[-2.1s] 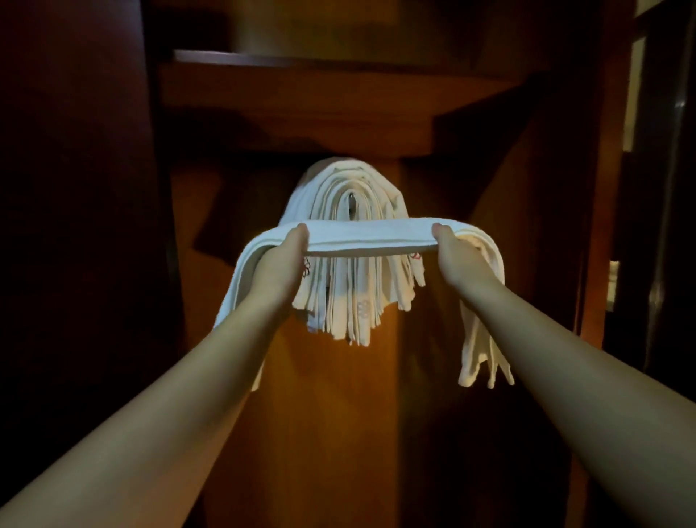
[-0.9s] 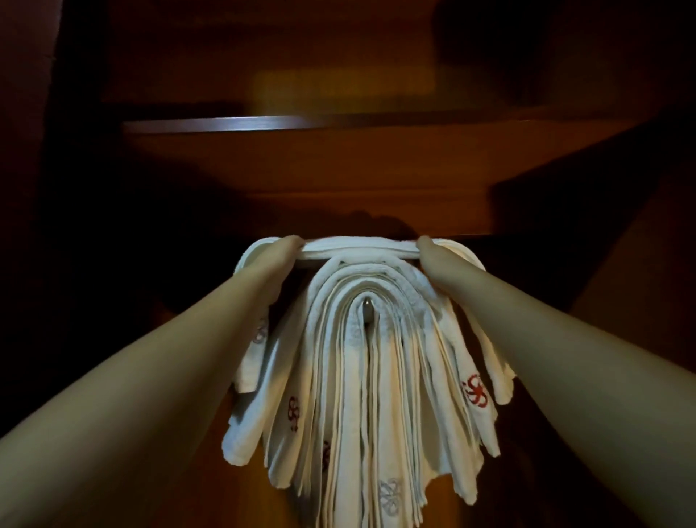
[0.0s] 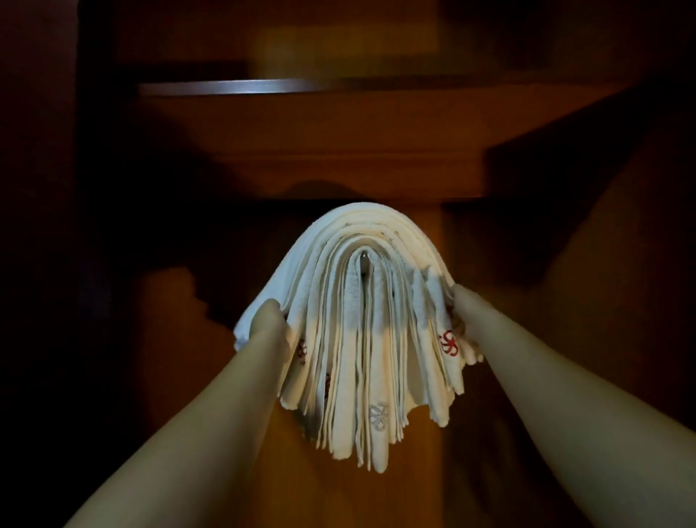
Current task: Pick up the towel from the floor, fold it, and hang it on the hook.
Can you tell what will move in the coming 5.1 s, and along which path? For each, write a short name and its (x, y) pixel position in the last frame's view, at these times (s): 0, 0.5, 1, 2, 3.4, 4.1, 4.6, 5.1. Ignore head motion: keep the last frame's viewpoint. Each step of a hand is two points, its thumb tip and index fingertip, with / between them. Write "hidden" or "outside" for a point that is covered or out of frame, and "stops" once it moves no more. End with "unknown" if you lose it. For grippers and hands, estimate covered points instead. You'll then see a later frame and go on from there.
white hand towel: (361, 211) (233, 335) stops
left hand: (285, 303)/(280, 319) (281, 402)/(289, 431) outside unknown
right hand: (442, 285)/(436, 308) (445, 385)/(449, 412) outside unknown

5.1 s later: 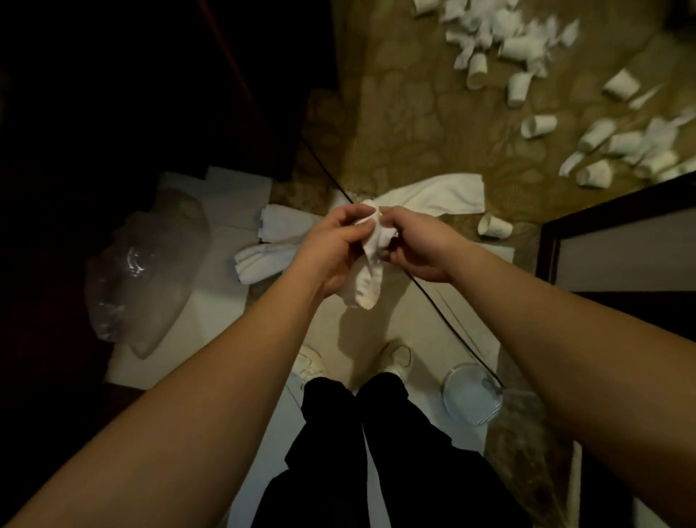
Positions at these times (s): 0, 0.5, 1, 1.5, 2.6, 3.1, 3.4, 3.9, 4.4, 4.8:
white hand towel: (368, 256) (276, 485) hidden hidden hidden hidden hidden hidden hidden hidden
left hand: (370, 225)/(372, 213) (177, 406)/(165, 437) unknown
right hand: (377, 219)/(360, 219) (288, 268)/(252, 280) unknown

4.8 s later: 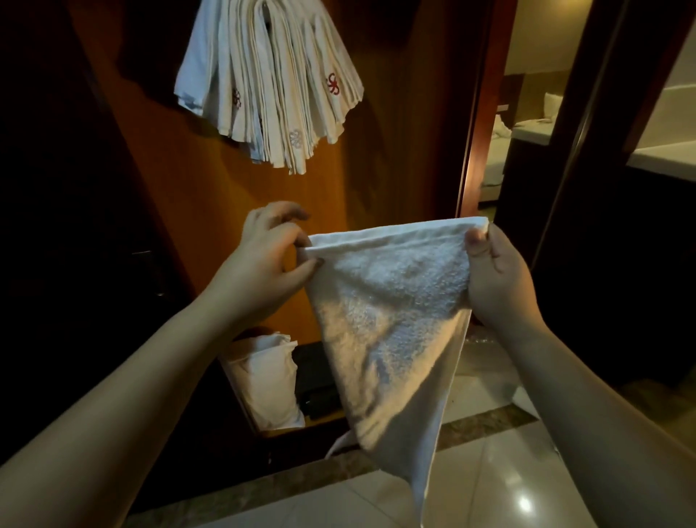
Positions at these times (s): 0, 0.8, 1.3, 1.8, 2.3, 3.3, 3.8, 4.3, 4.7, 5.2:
white hand towel: (394, 343) (395, 347) (385, 352) (383, 353) (354, 395) (339, 432) (346, 412) (349, 391) (342, 363) (292, 348)
left hand: (321, 259)/(311, 257) (333, 229)/(325, 235) (314, 223)/(307, 226) (327, 224)/(322, 224) (296, 282)/(310, 286) (330, 350)/(362, 350) (323, 374)/(339, 348) (324, 316)/(323, 288) (315, 250)/(324, 252) (239, 200)/(252, 203)
right hand: (472, 217)/(446, 228) (494, 203)/(469, 207) (466, 216)/(442, 232) (455, 249)/(426, 245) (391, 273)/(367, 275) (344, 349)/(315, 358) (332, 333)/(328, 327) (328, 240)/(327, 290) (366, 267)/(327, 303) (307, 367)/(304, 346)

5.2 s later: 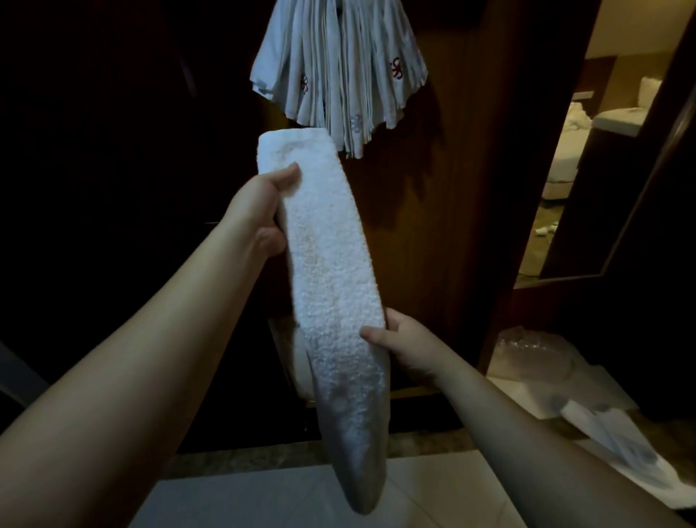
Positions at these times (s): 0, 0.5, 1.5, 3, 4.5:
white hand towel: (339, 310) (355, 302) (365, 305) (398, 222) (375, 243)
left hand: (304, 172)/(314, 176) (306, 158)/(313, 165) (301, 205)/(322, 235) (288, 268)/(290, 259) (240, 255)/(250, 240)
right hand: (352, 326)/(349, 312) (385, 301)/(370, 282) (376, 243)/(348, 259) (475, 160)/(473, 178) (473, 189)/(454, 202)

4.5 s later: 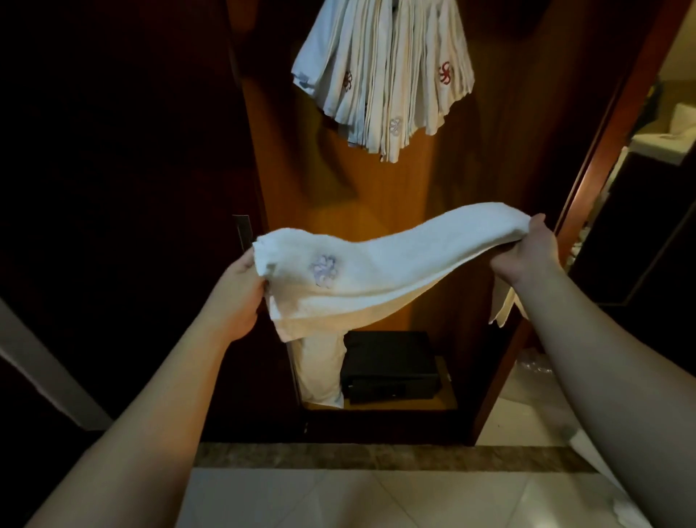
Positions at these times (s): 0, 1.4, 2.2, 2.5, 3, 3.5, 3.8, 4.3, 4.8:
white hand towel: (419, 256) (421, 268) (452, 268) (433, 233) (350, 129) (337, 47) (346, 34) outside outside
left hand: (278, 257)/(291, 241) (268, 233)/(273, 255) (296, 349)/(290, 318) (335, 383)/(324, 359) (319, 212)/(359, 223) (309, 84)/(340, 103) (304, 62)/(316, 72) outside outside
right hand: (528, 208)/(502, 219) (518, 239)/(505, 260) (531, 239)/(516, 249) (493, 211)/(472, 227) (416, 100)/(401, 125) outside/(401, 31) outside/(434, 14) outside outside

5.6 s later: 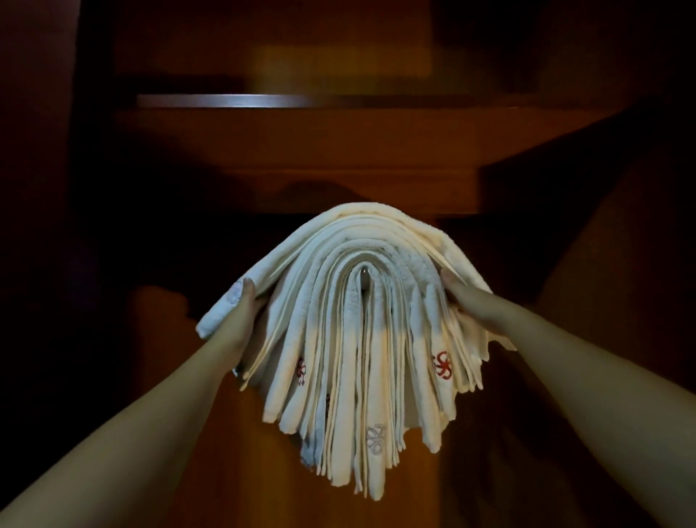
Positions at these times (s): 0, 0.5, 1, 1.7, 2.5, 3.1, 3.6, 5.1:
left hand: (253, 280)/(279, 297) (240, 362)/(247, 375) outside unknown
right hand: (437, 265)/(430, 276) (435, 351)/(431, 361) outside unknown

